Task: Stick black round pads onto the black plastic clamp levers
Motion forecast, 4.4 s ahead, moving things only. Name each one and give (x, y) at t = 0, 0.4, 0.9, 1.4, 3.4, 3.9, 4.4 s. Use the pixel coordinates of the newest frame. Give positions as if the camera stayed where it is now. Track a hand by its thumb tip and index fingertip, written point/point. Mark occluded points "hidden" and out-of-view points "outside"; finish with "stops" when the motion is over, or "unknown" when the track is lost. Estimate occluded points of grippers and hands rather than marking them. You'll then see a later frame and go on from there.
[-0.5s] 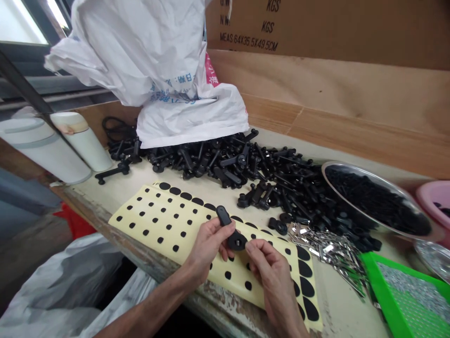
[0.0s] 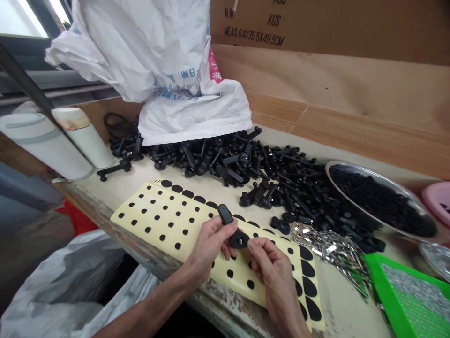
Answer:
black plastic clamp lever: (231, 228) (232, 228) (232, 228) (233, 227) (116, 269) hidden hidden
left hand: (240, 221)/(239, 229) (239, 221)/(238, 228) (239, 221)/(240, 225) (238, 221)/(240, 226) (80, 288)/(100, 273) (265, 287)/(270, 280) (291, 296)/(295, 290)

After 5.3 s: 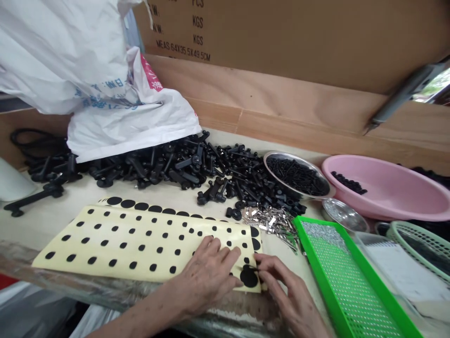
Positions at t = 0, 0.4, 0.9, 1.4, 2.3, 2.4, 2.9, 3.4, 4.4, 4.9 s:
black plastic clamp lever: hidden hidden hidden (211, 188) (189, 234) (189, 234) (188, 233) (187, 232) (186, 231) (184, 234)
black round pad: (256, 264) (234, 238) (227, 229) (243, 228) (215, 225) (209, 232) (198, 244) (198, 244) (199, 243) (196, 246)
left hand: (239, 278)/(240, 260) (228, 236)/(228, 246) (222, 230)/(223, 236) (214, 196)/(216, 188) (188, 230)/(195, 236) (188, 229)/(196, 236) (187, 229)/(195, 235) (186, 229)/(194, 234) (192, 236)/(194, 231) (191, 239)/(191, 230)
right hand: (263, 270)/(260, 276) (252, 238)/(250, 226) (236, 228)/(237, 237) (249, 238)/(250, 244) (219, 233)/(221, 237) (217, 233)/(218, 246) (205, 243)/(207, 256) (205, 242)/(207, 255) (204, 241)/(207, 255) (201, 243)/(204, 257)

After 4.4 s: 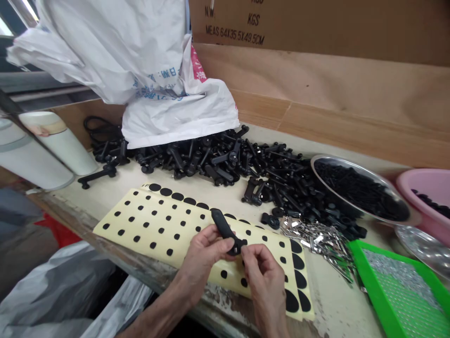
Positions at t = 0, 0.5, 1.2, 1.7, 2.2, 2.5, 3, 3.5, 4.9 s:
black plastic clamp lever: (226, 231) (222, 233) (221, 233) (215, 239) hidden hidden hidden hidden hidden
black round pad: (238, 246) (234, 249) (234, 247) (222, 259) hidden hidden hidden hidden hidden
black round pad: (290, 300) (290, 300) (290, 300) (290, 300) (290, 300) (290, 300) (271, 283) (286, 306) (303, 305)
yellow backing sheet with small black dots: (183, 238) (183, 238) (183, 238) (183, 238) (177, 230) stops
left hand: (233, 238)/(233, 232) (231, 240)/(229, 230) (230, 239)/(228, 230) (219, 242)/(221, 237) unknown
right hand: (244, 246)/(245, 261) (241, 247)/(242, 262) (241, 248)/(246, 259) (242, 248)/(235, 254) (272, 285)/(270, 271) (278, 277)/(272, 274) (280, 287)/(277, 285) (294, 310)/(289, 317) (308, 308)/(291, 302)

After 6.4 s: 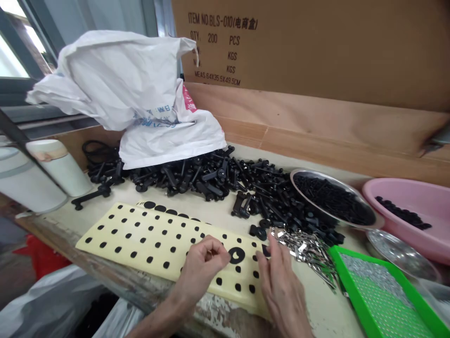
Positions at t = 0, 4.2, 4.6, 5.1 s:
black plastic clamp lever: hidden (212, 246) (201, 242) (203, 244)
black round pad: (236, 254) hidden (231, 226) (213, 257)
left hand: (230, 253)/(226, 262) (210, 241)/(207, 226) (197, 234)/(206, 239) (200, 235)/(205, 245)
right hand: (260, 254)/(261, 239) (211, 255)/(236, 225) (231, 245)/(238, 238) (219, 254)/(222, 271)

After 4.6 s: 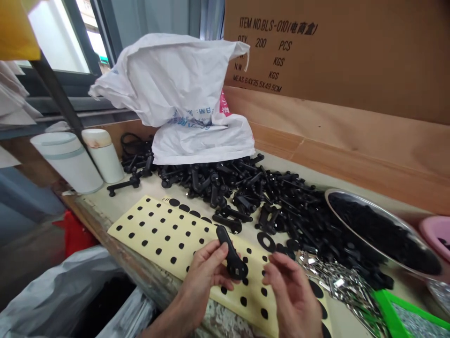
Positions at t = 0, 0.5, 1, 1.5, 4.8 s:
black round pad: (266, 241) (243, 271) (241, 270) (239, 270) hidden
left hand: (229, 244)/(235, 250) (232, 245)/(234, 256) (232, 244)/(233, 255) (231, 245)/(236, 253) (182, 259)/(181, 234)
right hand: (268, 264)/(272, 256) (252, 271)/(253, 290) (249, 269)/(249, 286) (248, 269)/(248, 284) (212, 245)/(208, 238)

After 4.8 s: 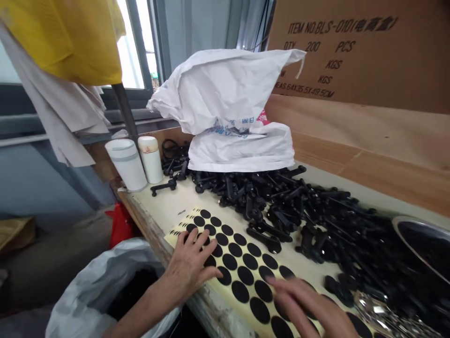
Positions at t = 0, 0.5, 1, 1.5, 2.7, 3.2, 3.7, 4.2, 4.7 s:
black plastic clamp lever: (264, 239) (264, 239) (264, 239) (264, 239) (264, 239) (264, 238) (275, 250) (256, 247) (236, 241)
black round pad: (199, 222) (199, 222) (200, 214) (200, 215) (231, 233) (305, 275) (304, 266) (277, 256) (264, 251)
left hand: (218, 270)/(216, 243) (194, 225)/(203, 219) (193, 226)/(204, 218) (194, 223)/(199, 215) (228, 234)/(226, 234) (266, 239)/(268, 240) (272, 246)/(275, 252) (256, 237)/(260, 229) (243, 235)/(244, 240)
right hand: (257, 265)/(251, 255) (209, 218)/(207, 217) (209, 219)/(204, 217) (211, 221)/(204, 222) (245, 236)/(244, 233) (314, 287)/(315, 293) (300, 259)/(310, 238) (280, 253)/(286, 236) (273, 255)/(272, 268)

